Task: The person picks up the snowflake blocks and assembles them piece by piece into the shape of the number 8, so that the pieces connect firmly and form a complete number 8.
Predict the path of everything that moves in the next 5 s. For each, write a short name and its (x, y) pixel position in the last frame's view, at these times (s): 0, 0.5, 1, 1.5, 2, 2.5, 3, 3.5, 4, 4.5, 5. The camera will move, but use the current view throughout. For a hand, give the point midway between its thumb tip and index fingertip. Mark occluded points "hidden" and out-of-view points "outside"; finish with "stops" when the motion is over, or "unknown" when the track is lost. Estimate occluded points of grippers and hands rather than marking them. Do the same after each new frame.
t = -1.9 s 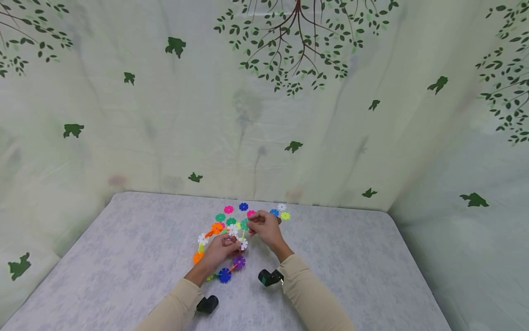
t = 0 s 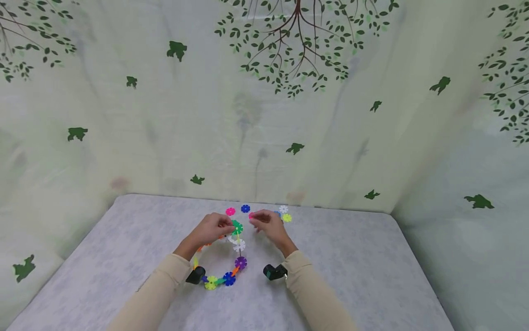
ring assembly of multicolored snowflake blocks: (222, 258) (221, 260) (220, 260) (221, 263) (223, 265) (226, 268) (229, 273) stops
teal green snowflake block: (237, 228) (237, 229) (235, 229) (235, 228) (235, 228) (234, 229) (234, 236) (228, 242) stops
brown snowflake block: (279, 223) (277, 222) (266, 224) (239, 220) (239, 220) (236, 222) (232, 229) (227, 234) (223, 238) (224, 238) (227, 235)
neon yellow snowflake block: hidden hidden hidden hidden hidden hidden hidden (237, 230) (237, 230) (236, 228) (230, 220)
left hand: (227, 229) (226, 231) (226, 232) (225, 230) (226, 232) (224, 231) (223, 236) (218, 243) (218, 237) (217, 236) (221, 234)
right hand: (245, 219) (270, 224) (260, 221) (232, 215) (232, 214) (229, 216) (225, 224) (221, 226) (227, 224) (232, 230) (226, 217)

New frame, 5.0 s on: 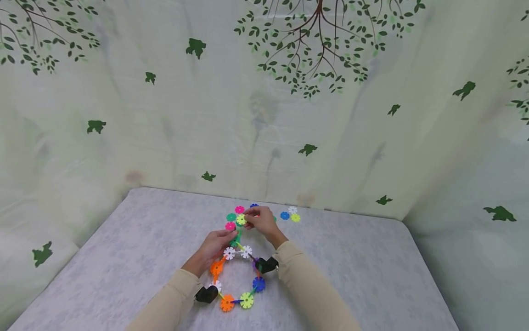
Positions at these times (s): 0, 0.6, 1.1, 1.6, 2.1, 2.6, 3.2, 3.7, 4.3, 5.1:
ring assembly of multicolored snowflake blocks: (237, 275) (236, 274) (235, 273) (238, 274) (234, 273) (237, 274) (253, 275) stops
teal green snowflake block: (236, 242) (236, 241) (234, 241) (236, 244) (221, 248) (223, 250) (238, 251) stops
brown snowflake block: (237, 234) (236, 232) (235, 233) (237, 235) (218, 241) (218, 243) (234, 245) stops
neon yellow snowflake block: (241, 219) (237, 220) (236, 223) (237, 226) (215, 235) (214, 237) (229, 237) stops
left hand: (230, 232) (230, 231) (228, 230) (229, 232) (207, 234) (207, 239) (221, 239) stops
right hand: (236, 216) (232, 217) (230, 220) (231, 224) (233, 229) (235, 232) (236, 224) (226, 223) (218, 225) unknown

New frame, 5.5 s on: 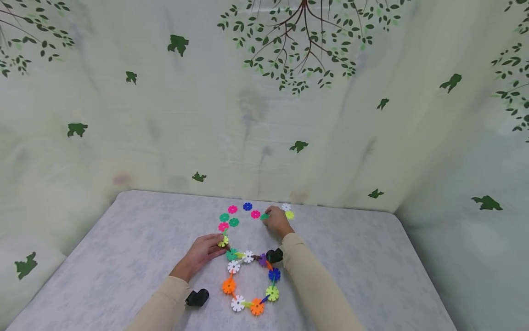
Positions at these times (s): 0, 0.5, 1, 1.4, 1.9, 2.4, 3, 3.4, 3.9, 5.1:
teal green snowflake block: (265, 217) (266, 221) (246, 224) (232, 222) (228, 225) (227, 228) stops
pink snowflake block: (255, 214) (255, 214) (255, 214) (255, 214) (255, 214) (255, 214) (255, 214) (255, 214) (256, 213) (233, 221)
right hand: (256, 218) (258, 219) (240, 220) (226, 219) (222, 221) (221, 224) (219, 226) (221, 225) (246, 213) (228, 219)

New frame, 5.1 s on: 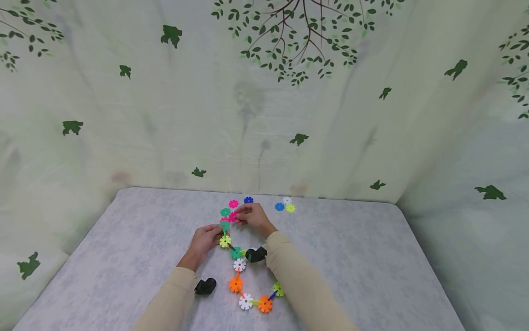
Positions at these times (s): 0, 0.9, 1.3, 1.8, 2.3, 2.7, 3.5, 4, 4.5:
ring assembly of multicolored snowflake blocks: (252, 268) (252, 267) (251, 268) (251, 267) (254, 267) (258, 263) (261, 255) stops
pink snowflake block: (233, 217) (227, 220) (226, 222) (225, 223) (226, 223) (225, 226) stops
neon yellow snowflake block: (290, 208) (290, 208) (290, 208) (290, 208) (290, 208) (290, 208) (290, 207) (290, 209) (271, 211)
right hand: (228, 215) (218, 217) (219, 219) (217, 219) (243, 251) (258, 250) (281, 207) (283, 211) (263, 209)

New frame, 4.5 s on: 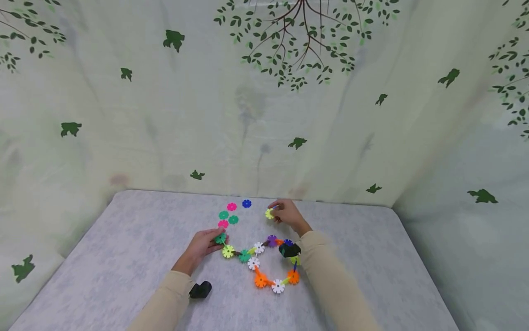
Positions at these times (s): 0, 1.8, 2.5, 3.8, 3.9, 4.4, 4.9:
brown snowflake block: (236, 254) (237, 262) (237, 262) (237, 264) stops
neon yellow snowflake block: (228, 251) (229, 261) (229, 263) (228, 264) stops
light green snowflake block: (224, 245) (224, 256) (223, 258) (222, 260) stops
teal green snowflake block: (220, 238) (219, 249) (217, 253) (217, 254) (217, 254) stops
pink snowflake block: (222, 231) (219, 240) (217, 244) (217, 245) stops
neon yellow snowflake block: (269, 213) (220, 232) (217, 235) (217, 236) stops
light blue snowflake block: (278, 210) (278, 210) (277, 209) (223, 228) (223, 229) stops
left hand: (218, 230) (212, 232) stops
right hand: (262, 212) (223, 222) (269, 210) (217, 228) (217, 228) (217, 229) (237, 214)

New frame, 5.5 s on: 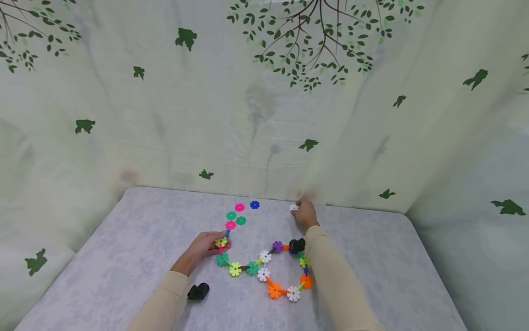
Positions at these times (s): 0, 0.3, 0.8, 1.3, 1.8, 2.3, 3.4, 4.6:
teal green snowflake block: (222, 259) (223, 259) (223, 260) (223, 260) (220, 266) (220, 267) (220, 268) (216, 269)
pink snowflake block: (222, 250) (222, 250) (222, 251) (221, 252) (218, 257) (217, 258) (218, 258) (213, 261)
neon yellow snowflake block: (221, 242) (222, 242) (222, 243) (220, 244) (217, 248) (217, 250) (216, 250) (212, 253)
light blue snowflake block: (227, 234) (228, 234) (228, 235) (226, 236) (222, 240) (221, 242) (221, 242) (216, 244)
white snowflake block: (293, 208) (274, 212) (234, 225) (229, 228) (226, 233) (226, 234) (226, 234) (221, 238)
dark blue snowflake block: (255, 205) (255, 205) (255, 205) (255, 205) (255, 205) (255, 207) (235, 231) (228, 232)
right hand: (285, 208) (267, 211) (229, 222) (223, 226) (225, 223) (246, 207) (229, 230) (233, 223)

